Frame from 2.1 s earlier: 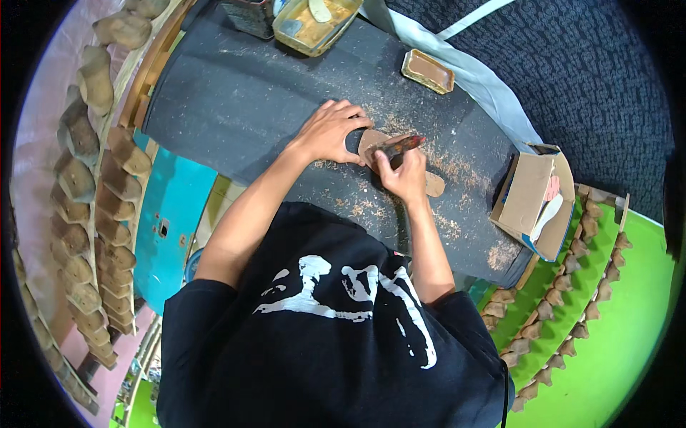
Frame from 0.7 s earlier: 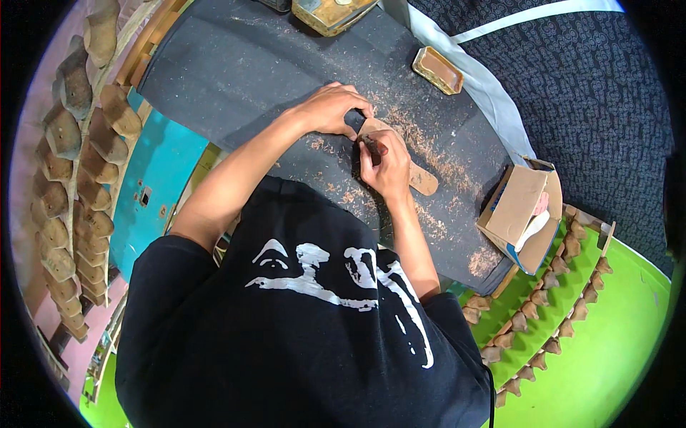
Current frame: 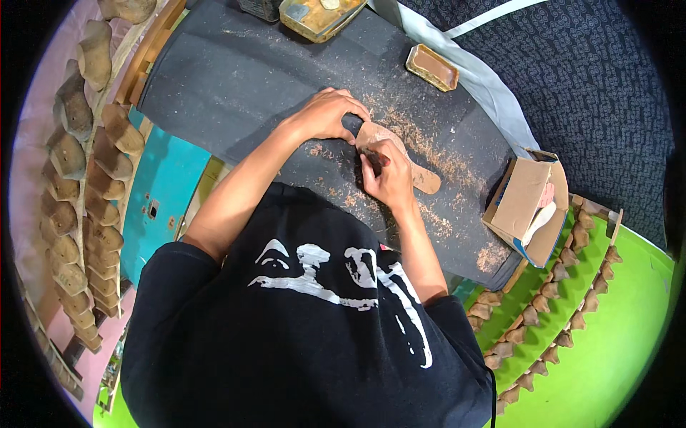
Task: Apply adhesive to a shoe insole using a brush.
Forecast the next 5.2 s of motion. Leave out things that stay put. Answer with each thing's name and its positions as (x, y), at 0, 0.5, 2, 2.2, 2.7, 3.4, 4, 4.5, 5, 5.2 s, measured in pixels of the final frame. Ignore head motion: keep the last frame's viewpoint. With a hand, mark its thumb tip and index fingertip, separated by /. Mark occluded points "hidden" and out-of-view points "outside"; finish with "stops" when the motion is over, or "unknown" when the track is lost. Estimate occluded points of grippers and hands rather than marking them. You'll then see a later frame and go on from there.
red-handled glue brush: (375, 158) (383, 138) (384, 123) (393, 127) (417, 131) (442, 181) (460, 199) (462, 139) (482, 88) (471, 84)
brown-coated shoe insole: (401, 158) (401, 162) (395, 165) (396, 163) (395, 163) (391, 164) (392, 164) (377, 158) (382, 162) (382, 162)
left hand: (349, 143)/(365, 121) (350, 144)/(364, 125) (348, 143)/(362, 124) (348, 145)/(360, 128) (344, 161)/(359, 129) (343, 161)/(347, 127) (344, 160)/(347, 129) (327, 157)/(332, 126) (389, 108)/(392, 62) (403, 102)/(400, 58)
right hand: (365, 158)/(371, 153) (367, 142)/(374, 135) (368, 137)/(376, 121) (373, 137)/(383, 128) (385, 135)/(399, 130) (412, 171)/(420, 167) (435, 188)/(441, 189) (425, 128)/(435, 125) (462, 81)/(467, 82) (450, 79)/(455, 79)

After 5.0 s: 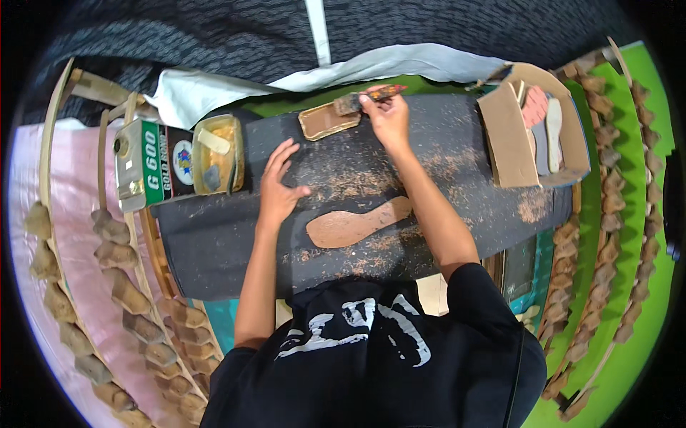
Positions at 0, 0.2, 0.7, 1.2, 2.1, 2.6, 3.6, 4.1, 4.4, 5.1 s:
red-handled glue brush: (370, 97) (362, 100) (363, 105) (353, 109) stops
brown-coated shoe insole: (359, 225) (359, 225) (359, 225) (357, 223) (328, 347) (344, 380) (324, 375) (326, 381) (322, 390) hidden
left hand: (316, 195)/(296, 149) (321, 181)/(300, 136) (325, 193)/(304, 154) (310, 235)/(306, 225) (317, 362)/(305, 355) (333, 389)/(327, 386) (312, 367)/(301, 363) (318, 368)/(306, 365) (349, 362)/(346, 359) (425, 300)/(423, 295)
right hand: (361, 97)/(367, 92) (354, 103)/(359, 98) (359, 118)/(368, 110) (412, 200)/(413, 196) (360, 297)/(358, 288) (369, 353)/(367, 348) (362, 374)/(359, 371) (363, 368)/(360, 366) (371, 359)/(368, 359) (447, 291)/(447, 288)

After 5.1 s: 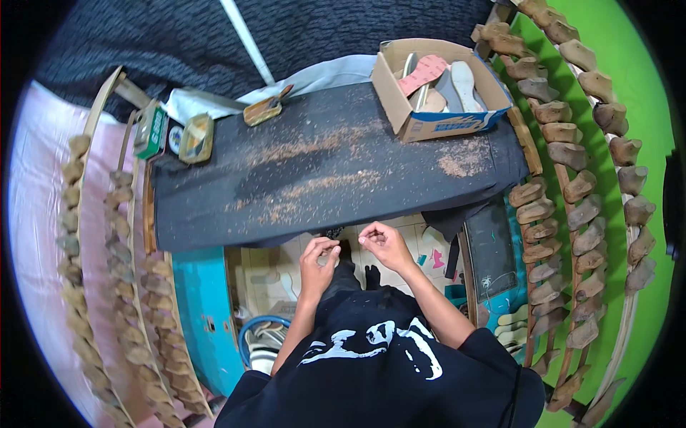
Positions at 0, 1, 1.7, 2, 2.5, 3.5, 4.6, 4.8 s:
red-handled glue brush: (274, 100) (274, 100) (274, 100) (274, 100) (274, 100) (274, 100) (266, 103) (259, 107)
pale beige shoe insole: hidden (442, 94) (438, 98) (452, 81) (365, 105) (280, 176) stops
left hand: (336, 247)/(335, 243) (428, 101)/(425, 91) (414, 92)/(411, 103) (417, 79)/(426, 96) (315, 95)/(327, 93) (261, 191)/(250, 182) (267, 204)/(256, 180) (267, 203)/(255, 179)
right hand: (359, 239)/(361, 239) (448, 126)/(450, 125) (424, 118)/(430, 108) (445, 96)/(448, 86) (414, 133)/(420, 121) (310, 169)/(317, 157) (264, 101)/(268, 99) (256, 106)/(260, 103)

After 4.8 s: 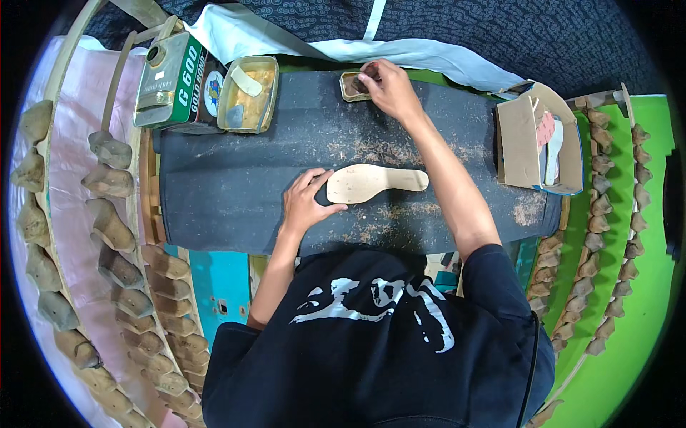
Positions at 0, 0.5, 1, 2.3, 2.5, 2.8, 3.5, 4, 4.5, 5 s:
red-handled glue brush: (368, 81) (369, 60) (373, 71) (405, 70) (405, 75) (427, 96) (359, 188) (426, 165) (367, 174) (344, 193)
right hand: (362, 77)/(367, 73) (363, 60)/(369, 56) (368, 69)/(372, 66) (401, 69)/(404, 67) (402, 73)/(402, 69) (430, 92)/(423, 88) (346, 199)/(355, 184) (417, 166)/(427, 159) (358, 184)/(364, 169) (343, 196)/(346, 183)

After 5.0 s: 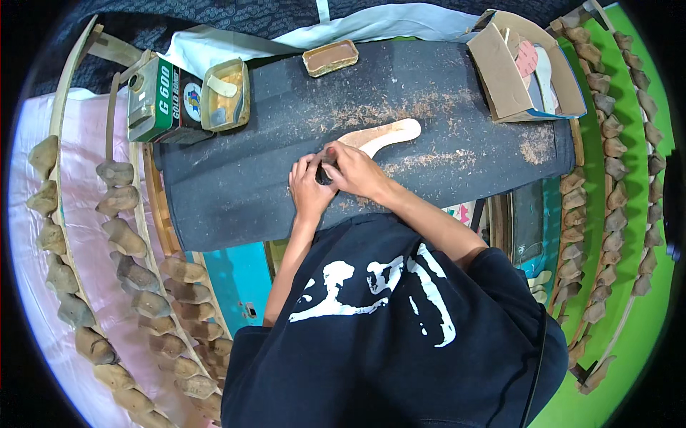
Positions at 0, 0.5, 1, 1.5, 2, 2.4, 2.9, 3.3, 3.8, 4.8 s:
red-handled glue brush: (328, 160) (394, 130) (406, 123) (348, 169) (369, 159) (358, 165) (360, 156) (369, 154) (346, 160) (341, 137)
left hand: (340, 176)/(323, 154) (343, 177)/(322, 152) (342, 177)/(320, 153) (342, 177)/(320, 150) (350, 171)/(334, 140) (351, 171)/(337, 140) (353, 169)/(338, 139) (353, 168)/(339, 139) (345, 164)/(338, 142) (349, 171)/(336, 143)
right hand: (330, 166)/(330, 152) (390, 133)/(391, 126) (398, 132)/(403, 122) (350, 172)/(350, 160) (366, 162)/(366, 154) (358, 168)/(354, 160) (357, 163)/(355, 157) (362, 164)/(358, 157) (344, 165)/(341, 159) (341, 150)/(340, 142)

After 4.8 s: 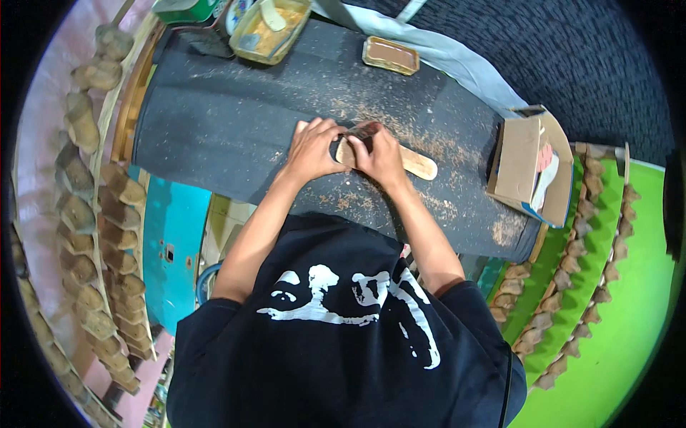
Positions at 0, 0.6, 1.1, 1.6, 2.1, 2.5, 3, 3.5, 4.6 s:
red-handled glue brush: (359, 134) (423, 163) (409, 167) (369, 175) (406, 173) (396, 159) (477, 116) (415, 51) (433, 133)
pale beige shoe insole: (390, 155) (382, 153) (385, 153) (385, 152) (387, 153) (385, 151) (356, 149) stops
left hand: (343, 168)/(346, 136) (340, 171)/(342, 136) (348, 172)/(357, 131) (347, 170)/(358, 131) (347, 172)/(359, 132) (347, 173)/(358, 133) (322, 174)/(323, 134) stops
right hand: (351, 145)/(355, 138) (414, 163)/(421, 161) (400, 176)/(401, 160) (367, 187)/(371, 170) (402, 180)/(405, 168) (395, 164)/(401, 161) (461, 114)/(471, 109) (404, 56)/(414, 47) (418, 137)/(425, 130)

